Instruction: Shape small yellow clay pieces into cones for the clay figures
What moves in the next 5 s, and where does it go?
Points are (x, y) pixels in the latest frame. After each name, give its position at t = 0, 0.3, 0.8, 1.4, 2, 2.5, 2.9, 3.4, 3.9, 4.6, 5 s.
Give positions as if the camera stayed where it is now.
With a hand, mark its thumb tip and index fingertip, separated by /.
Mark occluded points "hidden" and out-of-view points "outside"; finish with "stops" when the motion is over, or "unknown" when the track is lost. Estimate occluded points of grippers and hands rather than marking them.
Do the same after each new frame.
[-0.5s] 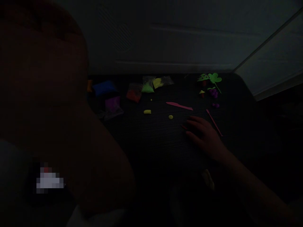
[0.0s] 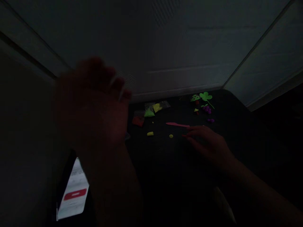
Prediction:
pink plastic clay knife: (178, 125) (178, 125) (178, 125) (179, 121) (191, 148) (190, 148) (190, 146) (191, 128) (190, 124) stops
small red clay piece: (184, 136) (184, 99) (188, 102) hidden hidden hidden hidden hidden (181, 142) (173, 118) (189, 108)
right hand: (190, 140)/(186, 136) (197, 105)/(190, 98) (195, 110)/(191, 103) (180, 124)/(182, 123) (193, 153)/(193, 154) (192, 155)/(194, 158) (191, 151)/(193, 153) (192, 128)/(192, 130) (185, 139)/(184, 140) (187, 117)/(180, 108) (195, 117)/(185, 99)

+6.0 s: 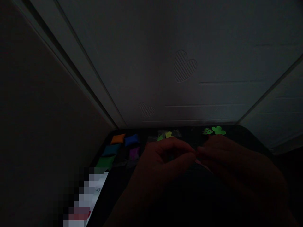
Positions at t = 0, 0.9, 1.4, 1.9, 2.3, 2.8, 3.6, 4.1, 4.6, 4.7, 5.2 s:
right hand: (207, 164)/(196, 152) (201, 160)/(197, 154) (203, 160)/(197, 154) (199, 160)/(195, 151) (201, 160)/(197, 154) (203, 159)/(199, 152) (202, 160)/(201, 148) (203, 159)/(200, 152) (201, 159)/(197, 150) stops

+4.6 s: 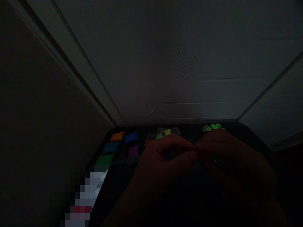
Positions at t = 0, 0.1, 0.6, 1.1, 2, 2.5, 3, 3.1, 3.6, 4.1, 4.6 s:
left hand: (197, 153)/(196, 152) (197, 153)/(197, 153) (196, 152)/(195, 151) (194, 150)/(193, 150) (196, 148)/(194, 149) (197, 152)/(195, 149) (199, 152)/(199, 147) (199, 152)/(199, 148) (198, 149)/(198, 146) stops
right hand: (199, 156)/(195, 148) (198, 156)/(195, 146) (198, 156)/(194, 148) (198, 155)/(196, 150) (201, 155)/(199, 146) (205, 154)/(201, 149) (204, 154)/(199, 146) (204, 154)/(199, 146) (208, 154)/(201, 142) (208, 157)/(200, 143) (207, 158)/(196, 144)

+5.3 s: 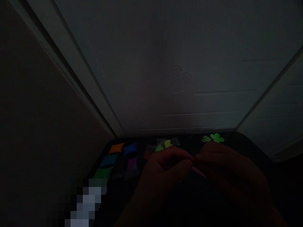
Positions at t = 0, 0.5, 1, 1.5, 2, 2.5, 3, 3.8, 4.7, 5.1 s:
left hand: (193, 161)/(192, 160) (193, 163)/(192, 162) (192, 162)/(192, 163) (193, 165)/(192, 165) (193, 170)/(197, 168) (195, 166)/(195, 159) (196, 166)/(195, 164) (197, 164)/(195, 163) (192, 161)/(190, 160) (192, 160)/(191, 159)
right hand: (203, 167)/(196, 161) (198, 166)/(191, 158) (194, 169)/(189, 157) (194, 168)/(190, 160) (200, 177)/(200, 161) (199, 170)/(197, 163) (197, 168)/(194, 161) (196, 166)/(193, 163) (197, 164)/(196, 160) (197, 165)/(196, 155)

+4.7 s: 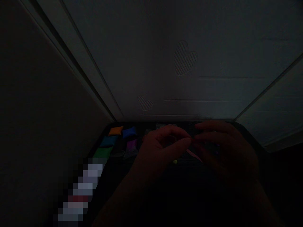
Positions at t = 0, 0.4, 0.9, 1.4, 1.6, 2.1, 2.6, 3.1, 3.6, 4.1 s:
small round yellow clay piece: (175, 161) (175, 161) (175, 161) (175, 161) (175, 161) (175, 161) (177, 160) (178, 158) (179, 133) (182, 134)
small red clay piece: (192, 139) (192, 139) (196, 138) hidden hidden hidden hidden hidden (185, 137) (188, 138)
left hand: (191, 140)/(189, 139) (191, 139)/(190, 138) (195, 140)/(196, 139) (202, 149)/(198, 145) (201, 149)/(197, 147) (193, 148)/(192, 146) (176, 167)/(178, 160) (178, 161)/(179, 160) (180, 133)/(178, 132) (182, 133)/(181, 131)
right hand: (195, 144)/(195, 139) (195, 145)/(196, 134) (203, 144)/(202, 139) (206, 149)/(203, 144) (206, 149)/(203, 144) (222, 137)/(221, 133) (264, 117)/(263, 119) (269, 116)/(266, 120) (221, 145)/(229, 138) (222, 142)/(233, 137)

